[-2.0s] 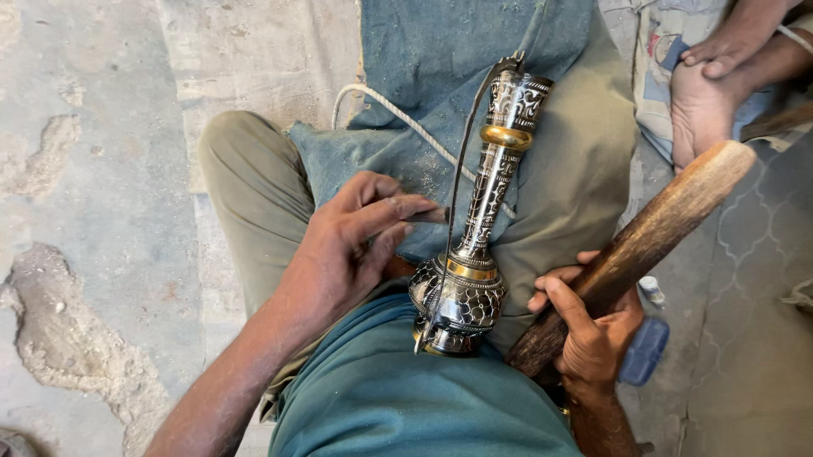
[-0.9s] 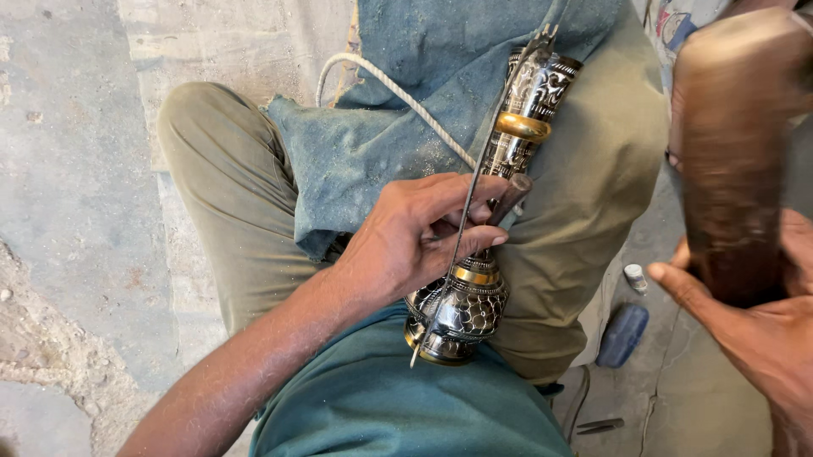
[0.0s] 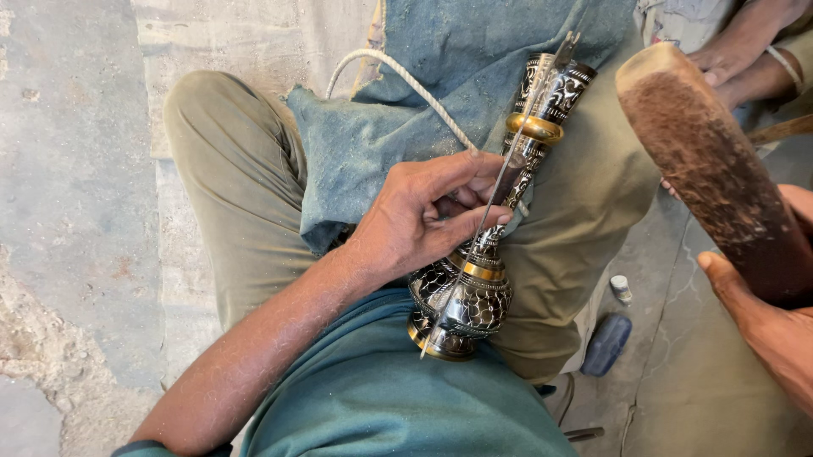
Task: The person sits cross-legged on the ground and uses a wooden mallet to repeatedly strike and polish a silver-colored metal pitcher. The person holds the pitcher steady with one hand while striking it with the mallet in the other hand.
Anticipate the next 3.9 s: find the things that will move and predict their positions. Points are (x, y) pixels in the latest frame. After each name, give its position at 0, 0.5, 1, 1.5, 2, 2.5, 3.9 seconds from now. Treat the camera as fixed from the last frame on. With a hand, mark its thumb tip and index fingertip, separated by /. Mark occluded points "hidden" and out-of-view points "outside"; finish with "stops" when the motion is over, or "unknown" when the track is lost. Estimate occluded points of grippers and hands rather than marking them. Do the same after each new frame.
long wooden mallet: (718, 178) (744, 181) outside hidden hidden hidden (743, 226)
small metal chisel: (506, 183) (529, 166) (486, 143) (458, 129) (429, 129) (438, 149) (513, 133)
left hand: (504, 217)/(515, 172) (522, 206)/(537, 153) (507, 185)/(490, 135) (484, 163)/(472, 143) (453, 158)/(445, 133) (461, 177)/(457, 159) (515, 170)/(520, 110)
right hand: (712, 255)/(736, 268) (695, 279)/(723, 264) (711, 230)/(728, 224) (681, 108)/(697, 97) (677, 146)/(692, 129) (651, 120)/(670, 91) (681, 229)/(703, 216)

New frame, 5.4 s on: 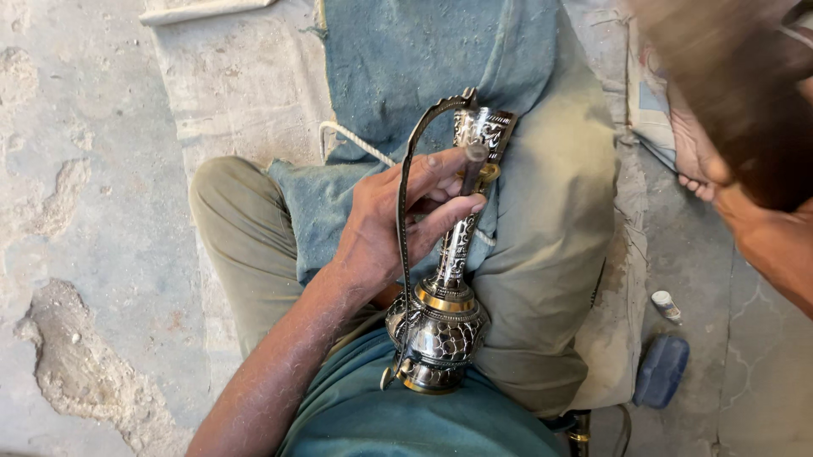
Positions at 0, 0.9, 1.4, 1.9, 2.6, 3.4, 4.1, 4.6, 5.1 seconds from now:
long wooden mallet: (737, 89) hidden hidden (703, 139) (761, 252) (774, 197) (739, 166) (633, 238) (632, 244)
small metal chisel: (473, 171) (484, 171) (483, 175) (477, 177) (490, 165) (506, 167) (500, 171) (203, 191) (215, 256)
left hand: (475, 209)/(466, 154) (480, 213)/(476, 152) (478, 208)/(483, 154) (485, 211)/(479, 162) (493, 205)/(491, 144) (494, 209)/(503, 153) (495, 210)/(501, 153) (226, 204)/(238, 199) (237, 262)/(234, 245)

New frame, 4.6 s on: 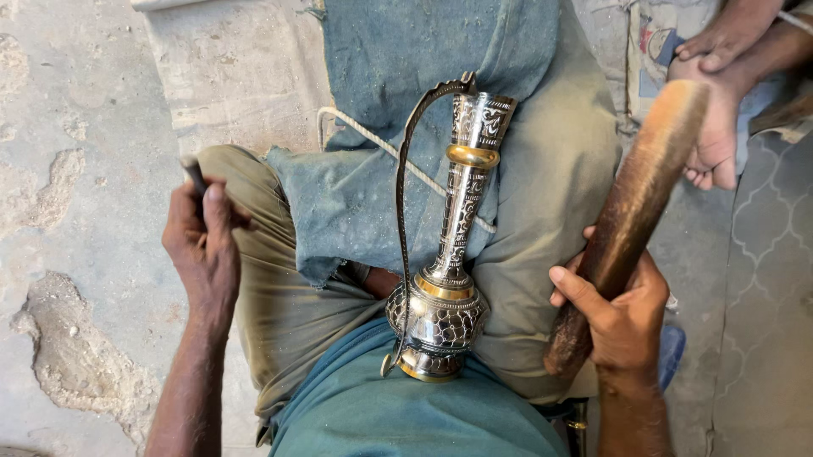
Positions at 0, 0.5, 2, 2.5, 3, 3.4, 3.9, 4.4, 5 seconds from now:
long wooden mallet: (630, 222) (629, 227) (681, 77) (670, 112) (646, 133) (703, 119) (642, 161) (633, 169) (635, 158)
small metal chisel: (196, 178) (207, 243) (410, 190) (442, 182) (470, 173) (470, 175) (478, 177) (478, 183) (459, 160)
left hand: (219, 190)/(231, 186) (230, 248)/(227, 231) (423, 217)/(407, 167) (452, 213)/(442, 164) (474, 208)/(464, 158) (475, 210)/(470, 159) (477, 215)/(472, 160) (477, 216)/(476, 164) (472, 198)/(459, 157)
right hand: (562, 270)/(588, 233) (556, 268)/(587, 240) (713, 219)/(714, 191) (768, 211)/(753, 199) (733, 217)/(720, 201) (744, 210)/(725, 192) (725, 204)/(705, 171) (724, 199)/(704, 160) (722, 198)/(704, 152)

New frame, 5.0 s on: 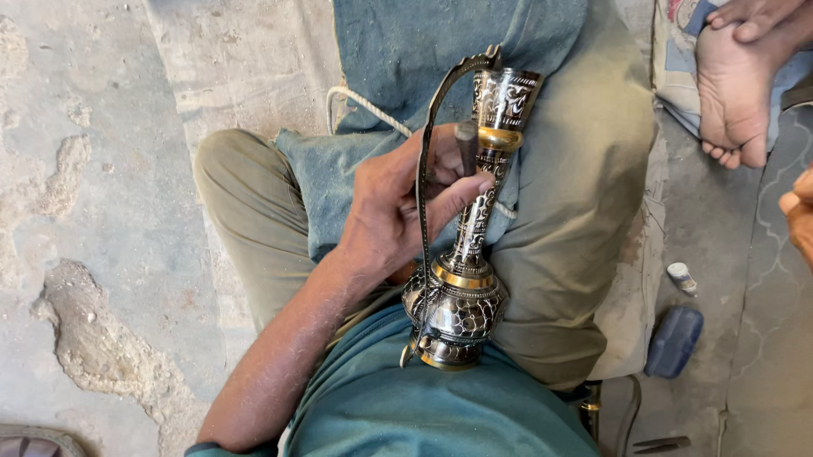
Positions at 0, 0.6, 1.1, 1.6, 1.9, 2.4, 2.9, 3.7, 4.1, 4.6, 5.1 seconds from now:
long wooden mallet: (661, 141) (669, 122) (698, 94) (662, 168) (660, 143) (735, 106) (699, 117) (802, 92) (765, 57) (691, 108) (685, 107)
small metal chisel: (467, 150) (460, 173) (470, 167) (476, 178) (481, 183) (492, 177) (500, 178) (475, 173) (468, 153) (474, 150) (466, 153)
left hand: (482, 190)/(468, 146) (481, 198)/(458, 151) (483, 197)/(467, 147) (487, 203)/(475, 151) (495, 212)/(489, 161) (500, 214)/(493, 158) (500, 222)/(493, 163) (492, 210)/(485, 159) (484, 196)/(473, 141) (485, 189)/(463, 134) (481, 190)/(463, 139)
right hand: (755, 182)/(737, 131) (808, 193)/(785, 104) (788, 199)/(771, 125) (802, 219)/(776, 141) (746, 218)/(747, 144) (758, 213)/(754, 171) (761, 205)/(744, 180) (743, 162)/(734, 128) (742, 140)/(733, 106) (741, 128)/(736, 92) (730, 143)/(724, 102)

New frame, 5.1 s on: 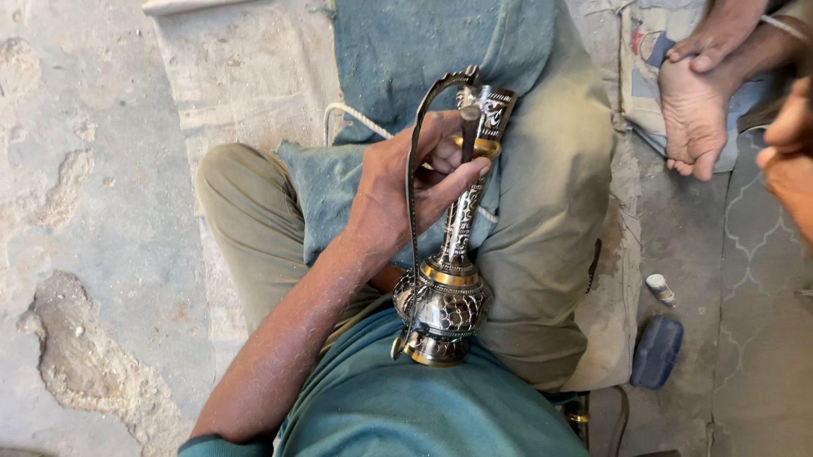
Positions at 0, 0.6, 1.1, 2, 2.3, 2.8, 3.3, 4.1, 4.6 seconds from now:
long wooden mallet: (649, 104) (644, 102) (643, 106) (751, 78) (635, 104) hidden hidden (629, 233) (641, 241)
small metal chisel: (469, 133) (462, 139) (459, 134) (453, 150) (453, 142) (447, 145) (448, 158) (410, 296) (405, 285)
left hand: (481, 167)/(467, 120) (472, 176)/(463, 121) (469, 170)/(452, 123) (466, 181)/(453, 132) (466, 175)/(449, 132) (462, 184)/(444, 130) (459, 188)/(443, 144) (443, 309)/(426, 258) (432, 272)/(440, 262)
right hand: (687, 132)/(679, 99) (683, 152)/(676, 119) (685, 130)/(678, 96) (679, 140)/(673, 103) (669, 132)/(663, 94) (666, 148)/(660, 109) (661, 141)/(654, 100) (528, 284)/(546, 245) (528, 287)/(554, 256)

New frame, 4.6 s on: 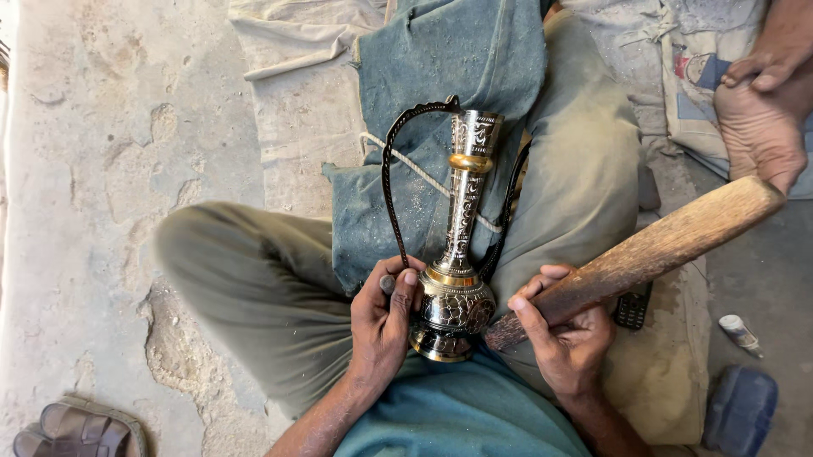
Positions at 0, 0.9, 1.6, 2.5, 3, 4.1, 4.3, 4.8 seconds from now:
engraved silver metal pitcher: (460, 237) (478, 252) (294, 282) (311, 231) (346, 225) (322, 217) (296, 203) (298, 182)
long wooden mallet: (635, 260) (675, 283) (638, 260) (502, 233) (565, 270) (521, 248) (510, 235) (535, 210)
small metal chisel: (387, 286) (411, 310) hidden (348, 296) (372, 288) (365, 261) (341, 238) (326, 222)
left hand: (412, 275)/(424, 269) (430, 303)/(437, 297) (278, 377)/(267, 362) (339, 300)/(336, 280) (365, 296)/(380, 263) (363, 272)/(368, 238) (335, 246)/(340, 232) (333, 224)/(339, 212)
right hand: (517, 303)/(543, 273) (553, 295)/(588, 274) (549, 279)/(583, 250) (445, 275)/(451, 270) (476, 302)/(495, 291) (450, 293)/(463, 283) (443, 280)/(456, 265) (475, 244)/(491, 235)

